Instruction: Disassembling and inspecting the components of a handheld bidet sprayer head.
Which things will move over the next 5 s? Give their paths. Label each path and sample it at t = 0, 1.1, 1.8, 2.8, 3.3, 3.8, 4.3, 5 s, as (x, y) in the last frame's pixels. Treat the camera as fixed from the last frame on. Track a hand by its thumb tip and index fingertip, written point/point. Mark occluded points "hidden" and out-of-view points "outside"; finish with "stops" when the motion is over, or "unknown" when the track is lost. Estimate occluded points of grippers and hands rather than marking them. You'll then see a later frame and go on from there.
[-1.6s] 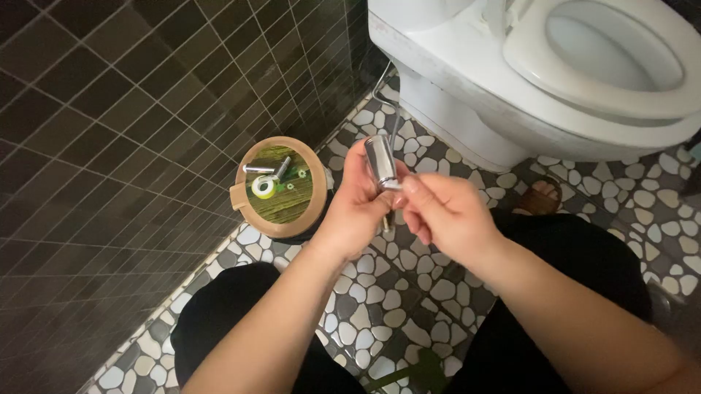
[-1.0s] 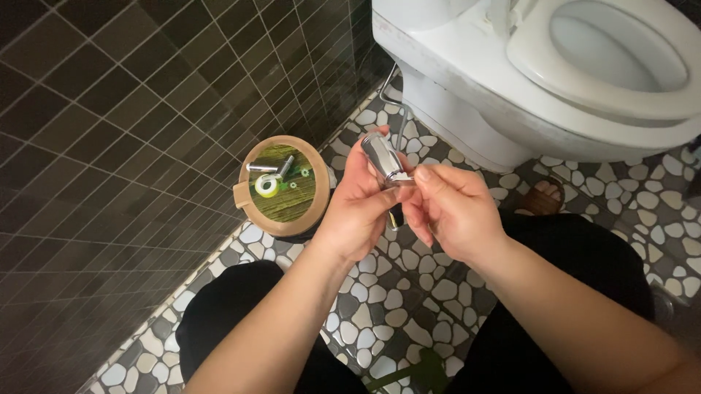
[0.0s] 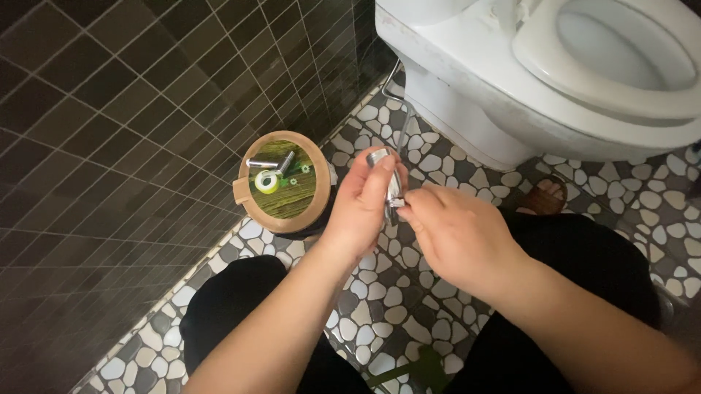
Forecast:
left hand: (387, 160)/(397, 158) (370, 151)/(383, 154) (377, 149)/(398, 150) (372, 150)/(384, 151) (367, 150)/(385, 144) (375, 148)/(399, 168) (379, 155)/(391, 185) (373, 155)/(388, 179)
right hand: (405, 215)/(415, 209) (397, 205)/(400, 197) (401, 208)/(408, 197) (391, 207)/(406, 205) (401, 207)/(411, 190) (394, 234)/(406, 219) (397, 226)/(393, 234) (415, 209)/(395, 236)

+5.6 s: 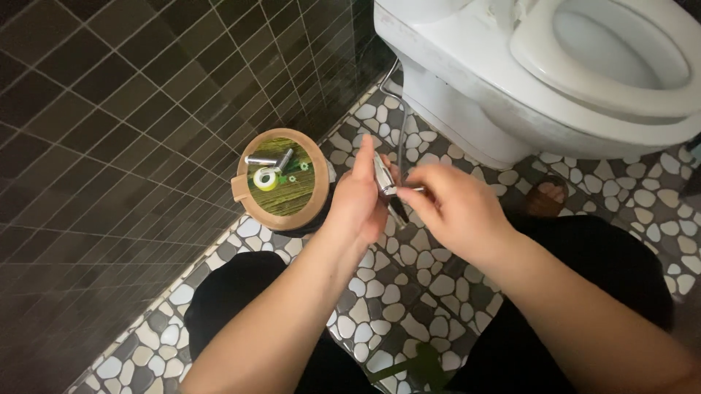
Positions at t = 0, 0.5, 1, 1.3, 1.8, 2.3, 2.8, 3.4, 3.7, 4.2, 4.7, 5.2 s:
chrome handheld bidet sprayer: (387, 185) (396, 173) (397, 167) (399, 166) (396, 168) (394, 164) (404, 164) (404, 157) (408, 155) (409, 150) (418, 161) (419, 163)
left hand: (364, 138)/(384, 164) (394, 132)/(402, 149) (391, 134)/(399, 151) (392, 130)/(398, 147) (388, 133)/(396, 149) (372, 134)/(393, 133) (384, 131)/(395, 124) (383, 133)/(400, 128) (392, 133)/(406, 128) (396, 124)/(405, 129) (412, 129)/(412, 138) (413, 130)/(408, 141)
right hand: (402, 193)/(410, 184) (414, 188)/(415, 189) (404, 179)/(418, 186) (407, 176)/(416, 183) (407, 172)/(407, 179) (405, 174)/(400, 189) (421, 169)/(409, 191) (427, 160)/(409, 184) (434, 159)/(419, 183) (429, 154)/(412, 172) (417, 182)/(430, 183) (417, 188)/(433, 190)

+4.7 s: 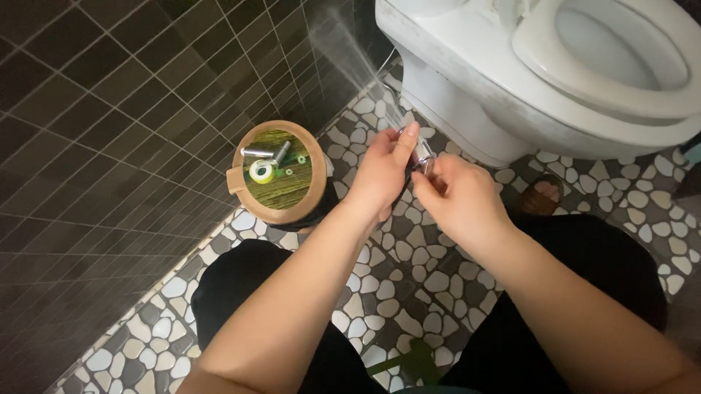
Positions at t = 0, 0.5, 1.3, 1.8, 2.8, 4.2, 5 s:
chrome handheld bidet sprayer: (418, 158) (419, 160) (411, 167) (405, 175) (417, 151) stops
left hand: (414, 126)/(413, 136) (414, 127)/(409, 138) (413, 131)/(412, 154) (414, 128)/(420, 163) (424, 125)/(416, 150) (423, 121)/(420, 134) (419, 124)/(423, 115)
right hand: (417, 179)/(430, 180) (417, 185)/(433, 187) (420, 183)/(437, 191) (412, 197)/(410, 167) (422, 165)/(432, 150) (437, 155)/(412, 171) (428, 166)/(415, 178)

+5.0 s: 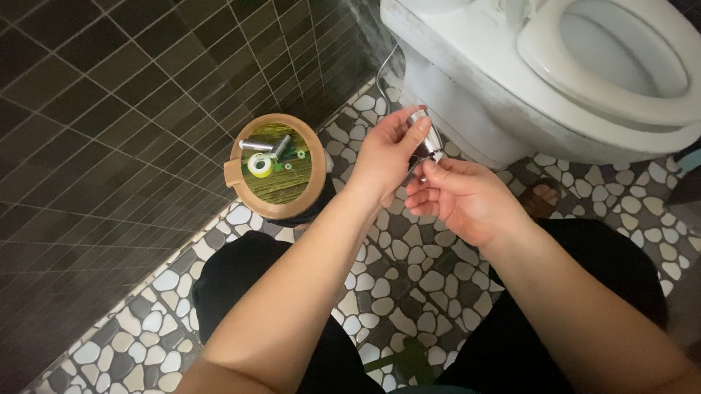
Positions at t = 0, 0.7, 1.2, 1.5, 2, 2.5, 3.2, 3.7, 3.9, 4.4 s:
chrome handheld bidet sprayer: (424, 144) (424, 144) (415, 141) (410, 147) (394, 149) (391, 157) (384, 177) (362, 161) (363, 148) (378, 149)
left hand: (425, 120)/(429, 112) (420, 119)/(425, 121) (396, 107)/(418, 115) (387, 113)/(422, 124) (390, 148)/(396, 138) (399, 164)/(382, 152) (401, 172)/(376, 170) (354, 140)/(347, 147) (340, 132)/(350, 136) (372, 153)/(353, 143)
right hand: (432, 163)/(418, 174) (416, 170)/(433, 174) (413, 172)/(428, 150) (409, 173)/(419, 153) (393, 183)/(408, 169) (423, 126)/(407, 146) (386, 141)/(389, 163) (379, 143)/(369, 147) (373, 166)/(364, 176) (392, 156)/(380, 167)

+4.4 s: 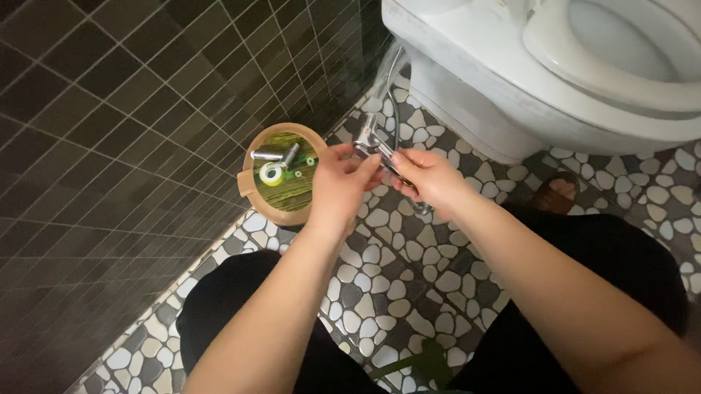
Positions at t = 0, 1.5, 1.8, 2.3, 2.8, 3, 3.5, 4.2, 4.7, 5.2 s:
chrome handheld bidet sprayer: (381, 151) (391, 141) (386, 137) (380, 140) (381, 140) (382, 140) (379, 148) (372, 146) (369, 138) (384, 130)
left hand: (375, 156)/(357, 146) (364, 146)/(354, 123) (359, 148)/(344, 120) (375, 163)/(363, 129) (374, 159)/(360, 134) (369, 154)/(355, 127) (370, 155)/(357, 134) (339, 130)/(335, 137) (361, 146)/(343, 123) (346, 142)/(373, 149)
right hand: (396, 156)/(385, 168) (407, 140)/(382, 137) (399, 144)/(377, 132) (393, 149)/(375, 140) (393, 153)/(376, 138) (395, 152)/(375, 139) (393, 159)/(377, 151) (386, 165)/(371, 146) (391, 168)/(381, 152) (401, 155)/(394, 143)

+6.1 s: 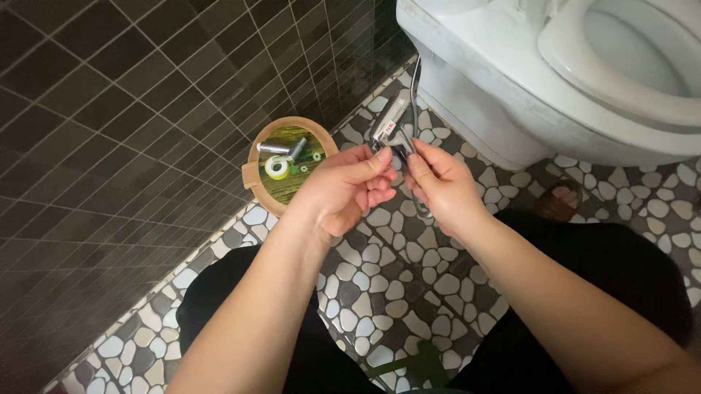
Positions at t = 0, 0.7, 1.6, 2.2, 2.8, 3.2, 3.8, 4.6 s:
chrome handheld bidet sprayer: (395, 134) (392, 135) (384, 150) (422, 183) (430, 189) (435, 176) (442, 187) (475, 175)
left hand: (384, 151)/(387, 159) (375, 140)/(364, 125) (378, 142)/(402, 173) (441, 185)/(432, 186) (432, 170)/(436, 192) (442, 191)/(418, 166) (465, 196)/(459, 199) (468, 232)/(462, 223)
right hand: (413, 158)/(400, 147) (407, 159)/(395, 153) (427, 158)/(425, 168) (456, 141)/(451, 177) (467, 143)/(457, 164) (460, 124)/(442, 168) (487, 151)/(475, 185) (512, 109)/(477, 144)

